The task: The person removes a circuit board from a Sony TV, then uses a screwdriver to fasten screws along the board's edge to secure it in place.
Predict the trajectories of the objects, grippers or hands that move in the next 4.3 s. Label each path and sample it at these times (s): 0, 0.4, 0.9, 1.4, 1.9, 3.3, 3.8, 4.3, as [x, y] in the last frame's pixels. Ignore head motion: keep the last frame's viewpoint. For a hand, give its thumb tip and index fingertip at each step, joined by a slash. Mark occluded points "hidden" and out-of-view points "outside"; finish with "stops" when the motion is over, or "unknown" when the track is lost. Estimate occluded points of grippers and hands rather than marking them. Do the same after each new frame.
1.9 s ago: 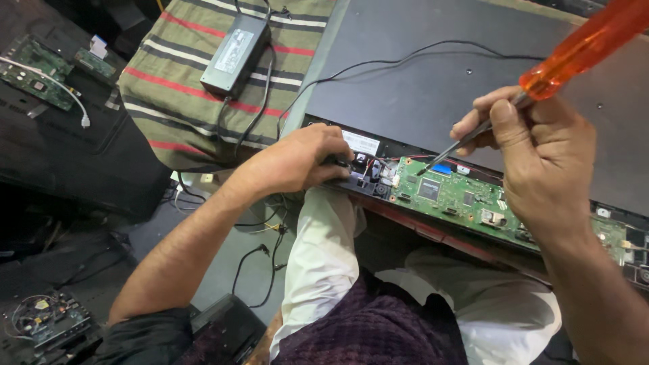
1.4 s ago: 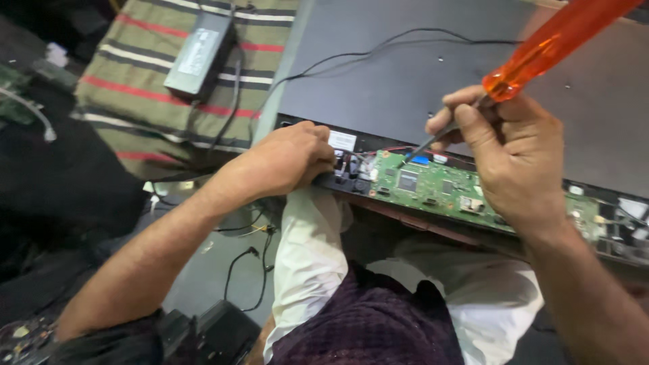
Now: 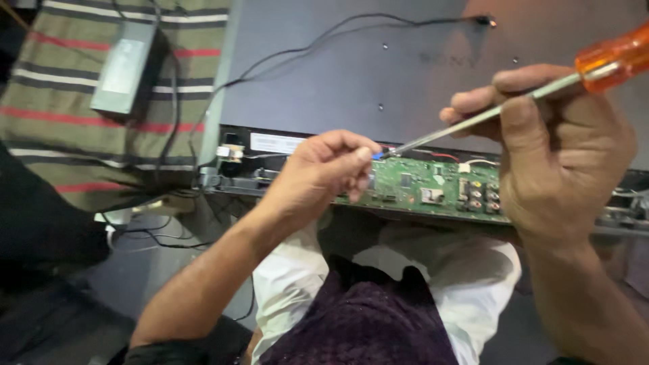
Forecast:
screwdriver with orange handle: [578, 77] [572, 73] [569, 73] [554, 63] [555, 62] [485, 84] [470, 84] [472, 82]
small dark screw: [378, 155] [382, 153] [386, 152] [386, 155] [388, 157] [401, 147] [399, 150] hidden
left hand: [361, 152]/[374, 152] [372, 154]/[384, 162] [373, 149]/[387, 163] [379, 151]/[388, 168] [379, 152]/[388, 168] [355, 124]/[380, 125] [400, 135]/[410, 133] [418, 140]/[421, 129]
right hand: [514, 98]/[497, 92] [502, 97]/[493, 84] [497, 96]/[485, 86] [490, 91]/[469, 96] [488, 95]/[474, 98] [438, 112]/[432, 110] [431, 114]/[426, 111] [424, 120]/[418, 113]

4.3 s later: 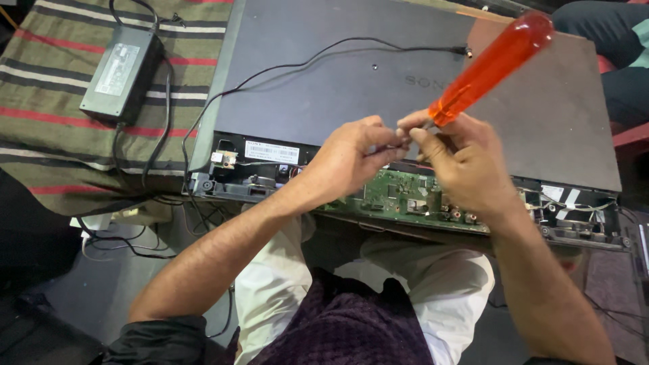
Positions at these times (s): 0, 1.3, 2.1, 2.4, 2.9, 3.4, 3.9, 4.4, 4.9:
screwdriver with orange handle: [452, 102] [449, 102] [453, 104] [450, 103] [448, 99] [464, 107] [471, 101] [505, 104] [492, 95]
small dark screw: hidden hidden hidden hidden [384, 162] [384, 163] [385, 162] [385, 148] [343, 130]
left hand: [403, 154]/[405, 144] [404, 157]/[407, 146] [406, 155]/[412, 142] [397, 145]/[401, 138] [296, 100]/[298, 65] [301, 105]/[311, 87] [315, 115]/[329, 105] [327, 117]/[336, 130] [331, 115]/[344, 134]
right hand: [410, 135]/[403, 129] [411, 129]/[410, 124] [412, 127]/[410, 123] [409, 130]/[404, 127] [407, 126]/[398, 122] [413, 129]/[404, 128] [416, 132]/[405, 132] [429, 121]/[418, 123] [409, 107]/[397, 106]

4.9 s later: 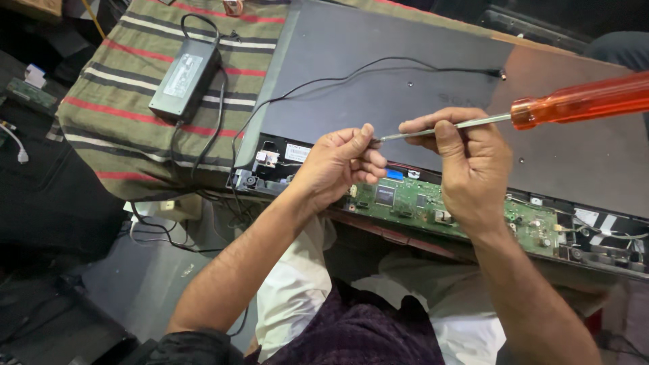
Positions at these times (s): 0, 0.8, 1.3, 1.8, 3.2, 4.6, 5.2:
screwdriver with orange handle: [525, 114] [501, 115] [441, 108] [421, 110] [422, 111] [420, 121] [420, 114]
small dark screw: [376, 140] [376, 155] [367, 168] hidden hidden hidden hidden
left hand: [365, 125]/[375, 145] [358, 126]/[366, 132] [360, 147]/[364, 143] [372, 162]/[370, 156] [361, 160]/[364, 152] [291, 182]/[305, 177] [278, 179]/[303, 176]
right hand: [443, 120]/[430, 120] [422, 133]/[409, 133] [392, 142]/[384, 144] [379, 145]/[380, 145] [387, 138]/[380, 137] [377, 149]/[372, 146] [380, 148]/[373, 145]

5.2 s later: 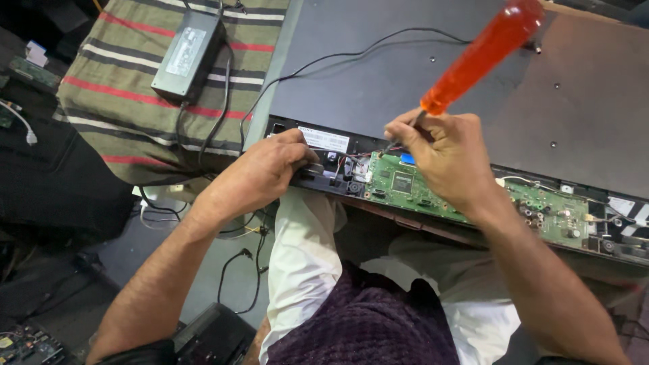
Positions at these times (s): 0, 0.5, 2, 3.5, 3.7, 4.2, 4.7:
screwdriver with orange handle: [443, 94] [442, 96] [504, 103] [417, 160] [421, 154] [426, 179] [436, 173]
left hand: [288, 164]/[314, 161] [306, 124]/[317, 118] [352, 114]/[367, 123] [308, 110]/[327, 109] [312, 124]/[325, 102] [311, 110]/[327, 101] [312, 106]/[330, 105]
right hand: [397, 131]/[389, 129] [398, 124]/[391, 126] [420, 109]/[411, 103] [373, 189]/[375, 182] [381, 188]/[373, 181] [388, 199]/[371, 189] [385, 198]/[372, 186]

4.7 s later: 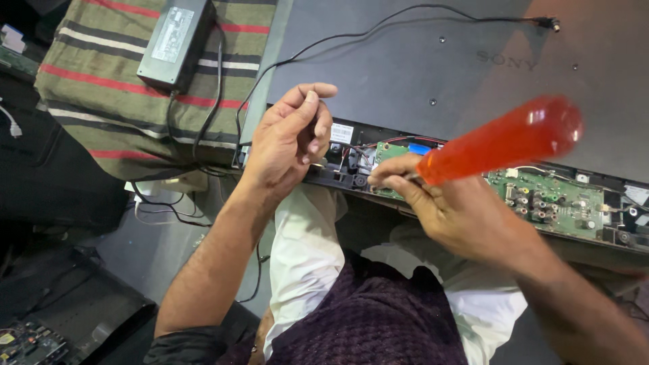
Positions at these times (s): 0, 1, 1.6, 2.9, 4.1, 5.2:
screwdriver with orange handle: [444, 164] [443, 152] [438, 154] [451, 155] [432, 134] outside
left hand: [312, 94]/[331, 92] [319, 108]/[333, 86] [309, 83]/[334, 105] [323, 94]/[341, 91] [332, 100]/[344, 98] [372, 122]/[382, 120]
right hand: [390, 190]/[376, 178] [388, 181]/[379, 173] [382, 184]/[371, 173] [384, 187]/[377, 178] [382, 179]/[371, 171] [529, 134]/[509, 133]

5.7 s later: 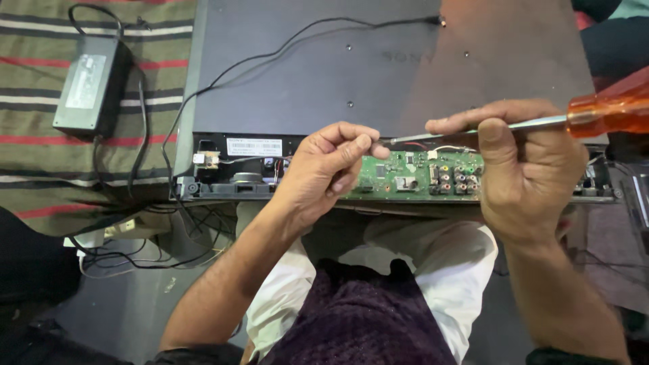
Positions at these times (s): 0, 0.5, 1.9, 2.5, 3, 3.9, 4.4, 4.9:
screwdriver with orange handle: [578, 118] [570, 136] [474, 135] [461, 139] [457, 140] [455, 144] [456, 140] [458, 135]
small dark screw: [384, 141] [385, 142] [390, 187] stops
left hand: [361, 137]/[372, 138] [370, 138]/[381, 144] [326, 139]/[335, 111] [327, 145]/[336, 110] [323, 125]/[336, 112] [317, 116]/[335, 135] [322, 121]/[341, 117] [327, 124]/[342, 124]
right hand: [490, 122]/[479, 117] [482, 133]/[470, 132] [421, 161]/[414, 162] [410, 168]/[402, 167] [412, 167]/[405, 163] [402, 174]/[397, 167] [409, 172]/[395, 164] [407, 163]/[403, 159]

